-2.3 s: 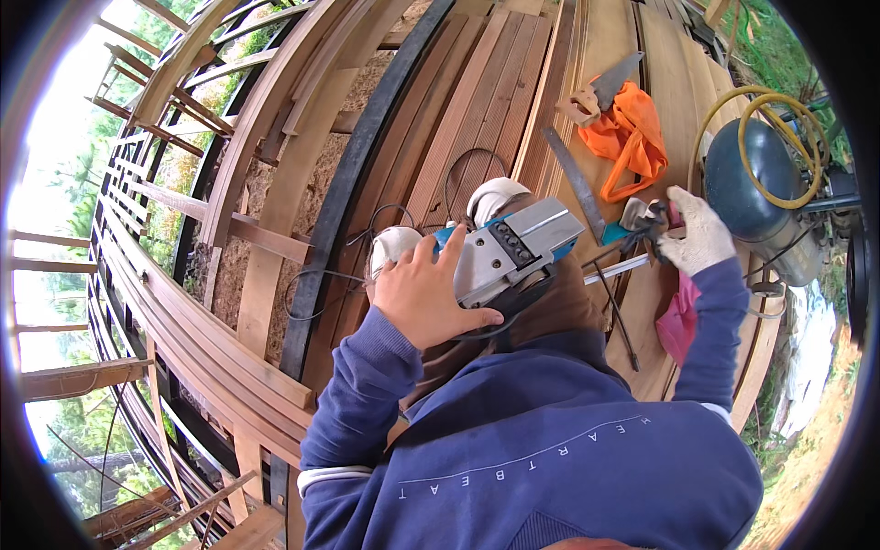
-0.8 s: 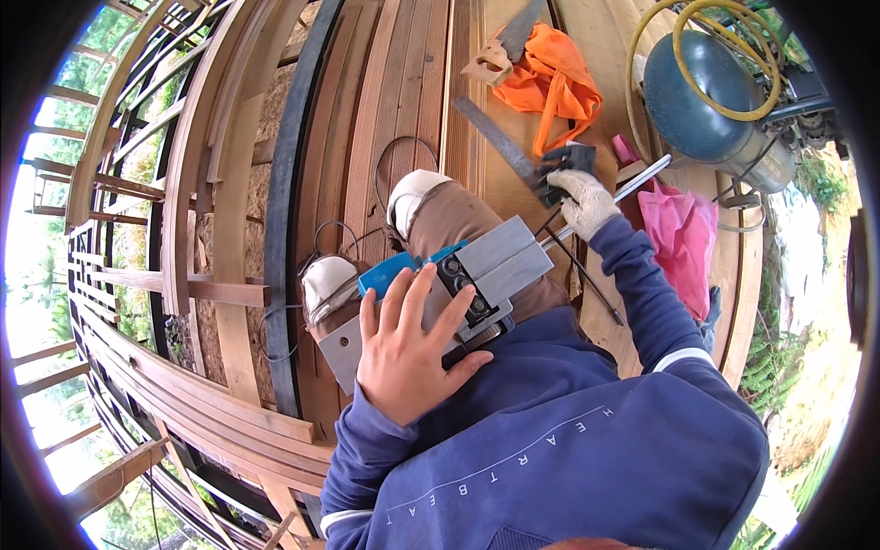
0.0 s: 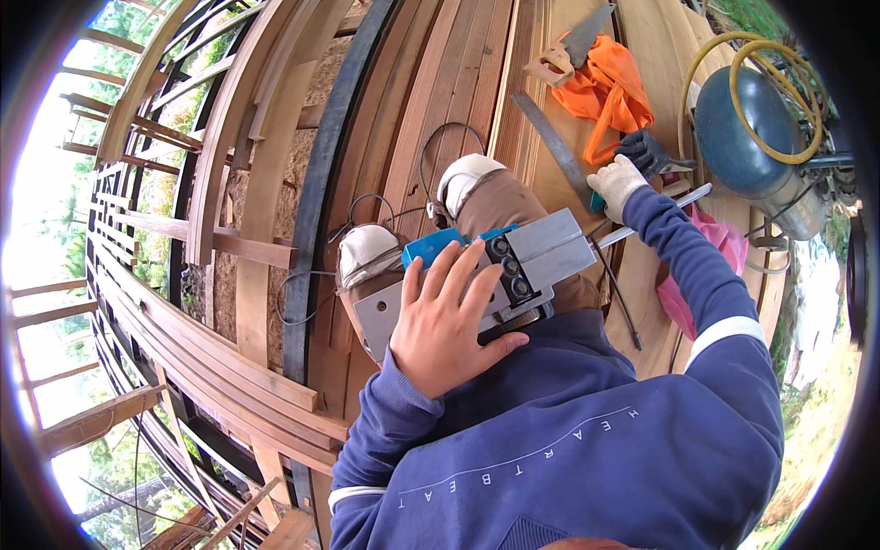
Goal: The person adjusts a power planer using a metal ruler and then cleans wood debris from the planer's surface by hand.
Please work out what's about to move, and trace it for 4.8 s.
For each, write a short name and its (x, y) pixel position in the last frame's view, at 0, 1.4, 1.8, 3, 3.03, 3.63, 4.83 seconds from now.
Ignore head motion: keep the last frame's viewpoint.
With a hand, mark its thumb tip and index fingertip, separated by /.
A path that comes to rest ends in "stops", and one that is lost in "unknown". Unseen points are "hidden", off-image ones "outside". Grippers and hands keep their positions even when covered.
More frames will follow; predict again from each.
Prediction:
blue and silver power planer: (474, 282) (474, 288) (478, 269) (457, 278) (458, 277) (469, 268) (451, 272)
metal square ruler with teal handle: (560, 154) (579, 173) (554, 191) (392, 234) (393, 232) (403, 232) (393, 245)
left hand: (523, 339)/(496, 267) (523, 343)/(522, 290) (517, 331)/(515, 282) (498, 320)/(502, 271) (498, 318)/(501, 269) (439, 264)/(404, 221) (515, 308)/(518, 280)
right hand: (613, 205)/(602, 189) (621, 202)/(621, 177) (600, 222)/(597, 205) (483, 155)/(457, 148) (482, 156)/(454, 147) (462, 158)/(431, 153) (459, 163)/(430, 161)

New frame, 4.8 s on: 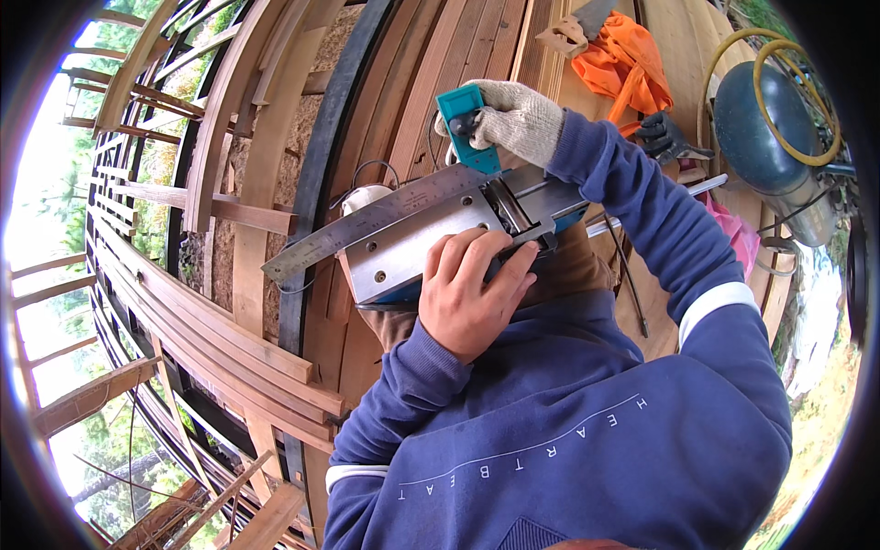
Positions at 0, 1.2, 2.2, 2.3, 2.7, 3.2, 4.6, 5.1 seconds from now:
left hand: (527, 279)/(533, 248) (523, 278)/(528, 245) (515, 265)/(521, 229) stops
right hand: (473, 123)/(443, 118) (467, 126)/(442, 116) (456, 122)/(431, 112) stops

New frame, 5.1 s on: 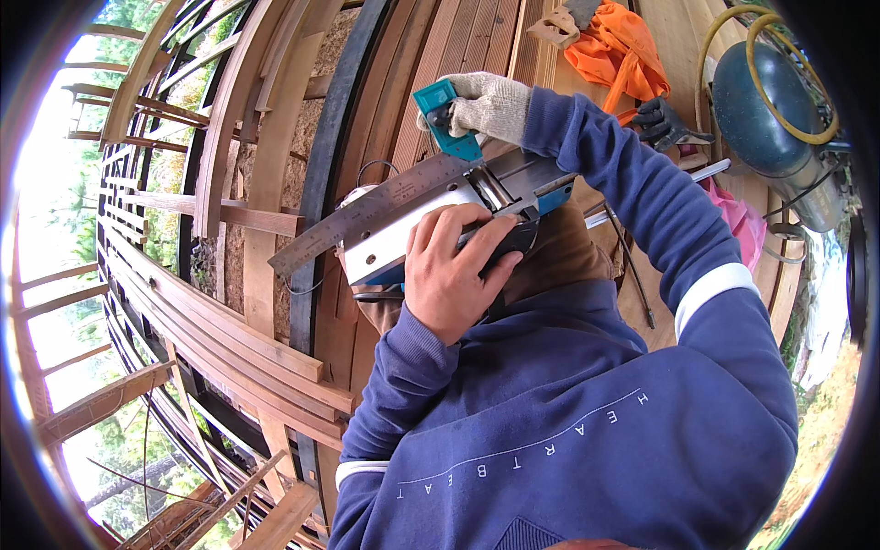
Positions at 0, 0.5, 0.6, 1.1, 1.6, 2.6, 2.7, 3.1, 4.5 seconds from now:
metal square ruler with teal handle: (390, 197) (378, 144) (379, 144) (391, 221) (410, 233) (417, 229) (417, 229) (418, 228) (403, 219)
left hand: (509, 258)/(509, 220) (474, 243)/(459, 211) (463, 244)/(449, 220) (419, 272)/(414, 258) (391, 247)/(377, 222) (393, 245)/(382, 223) (393, 245)/(382, 223) (393, 246)/(382, 224) (468, 280)/(440, 220)
right hand: (450, 119)/(420, 113) (468, 94)/(441, 76) (478, 95)/(450, 74) (482, 120)/(446, 115) (483, 160)/(443, 136) (485, 157)/(449, 136) (485, 157)/(449, 136) (484, 161)/(449, 140) (480, 139)/(439, 124)

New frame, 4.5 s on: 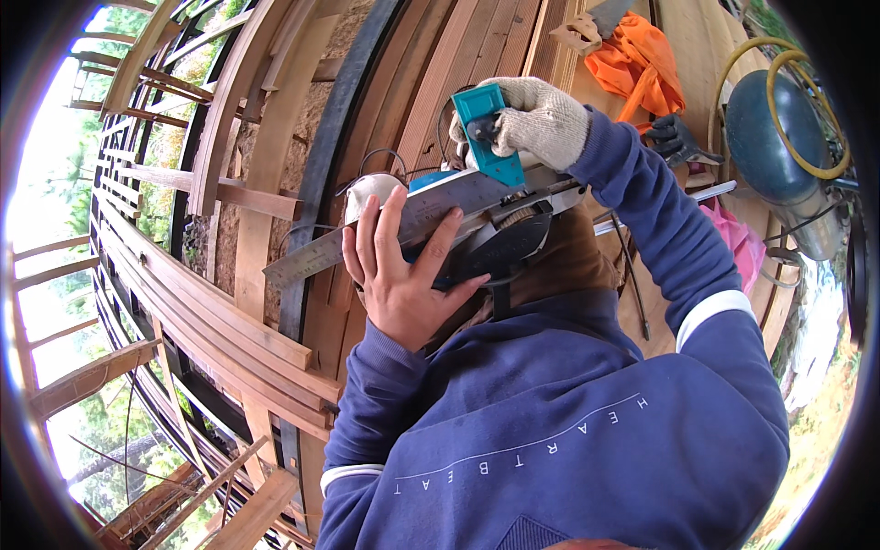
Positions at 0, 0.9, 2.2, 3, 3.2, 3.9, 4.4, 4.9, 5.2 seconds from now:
blue and silver power planer: (470, 228) (470, 223) (495, 225) (485, 225) stops
metal square ruler with teal handle: (415, 213) (411, 196) (414, 115) (413, 118) (412, 124) (412, 130) (413, 127) (417, 123) (415, 155)
left hand: (476, 280)/(454, 217) (460, 267)/(444, 204) (464, 236)/(434, 182) (520, 234)/(510, 159) (526, 229)/(509, 166) (524, 226)/(504, 178) (528, 225)/(506, 183) (489, 239)/(468, 199) (438, 245)/(430, 235)
right hand: (502, 139)/(461, 119) (466, 120)/(440, 112) (555, 111)/(531, 78) (572, 104)/(542, 78) (568, 118)/(540, 72) (565, 125)/(537, 80) (565, 124)/(536, 78) (565, 119)/(537, 73) (554, 122)/(523, 80)

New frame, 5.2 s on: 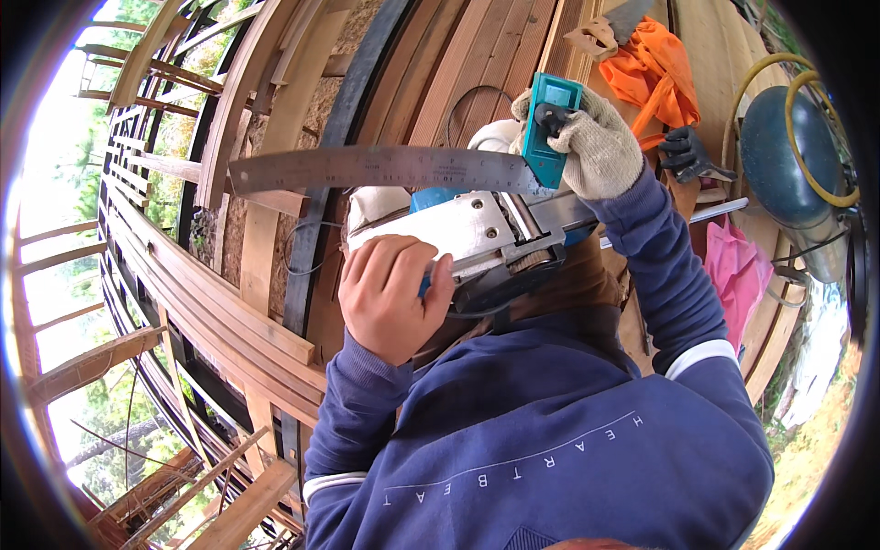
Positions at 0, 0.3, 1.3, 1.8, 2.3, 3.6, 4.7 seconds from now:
blue and silver power planer: (481, 243) (470, 245) (480, 231) (481, 231) (487, 226) (474, 227) (489, 227)
metal square ruler with teal handle: (417, 166) (419, 194) (440, 104) (442, 107) (438, 105) (438, 110) (450, 106)
left hand: (437, 260)/(428, 251) (420, 244)/(413, 234) (480, 176)/(478, 173) (482, 177)/(480, 172) (484, 182)/(479, 177) (503, 204)/(477, 172) (511, 220)/(494, 175)
right hand: (561, 135)/(530, 90) (547, 133)/(514, 106) (563, 103)/(551, 79) (563, 95)/(555, 90) (561, 110)/(549, 91) (526, 97)/(518, 87) (559, 110)/(548, 85)

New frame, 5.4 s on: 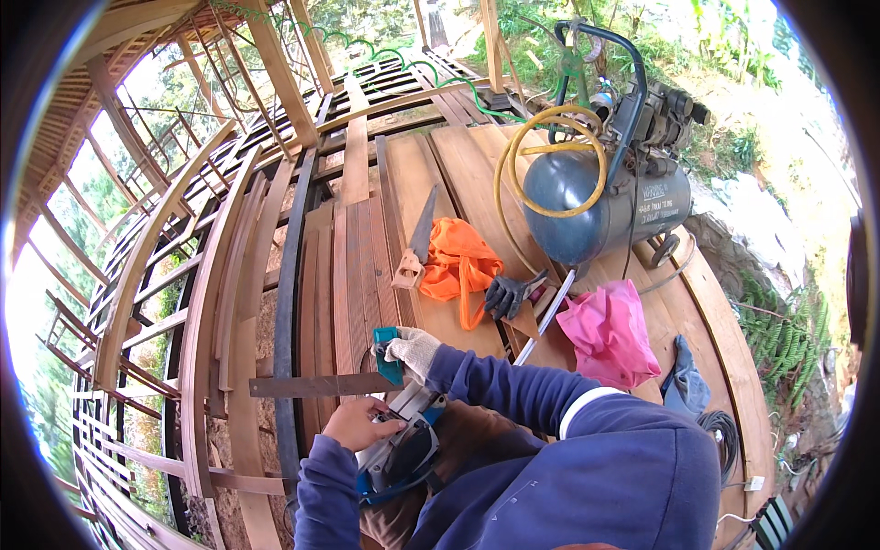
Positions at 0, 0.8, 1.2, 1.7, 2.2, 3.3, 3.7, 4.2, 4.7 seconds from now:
left hand: (403, 425)/(382, 411) (403, 426)/(377, 411) (403, 425)/(375, 411) (405, 424)/(379, 412) (405, 426)/(379, 412) (406, 436)/(389, 420) (398, 443)/(392, 420) (394, 458)/(392, 424) (394, 458)/(393, 424)

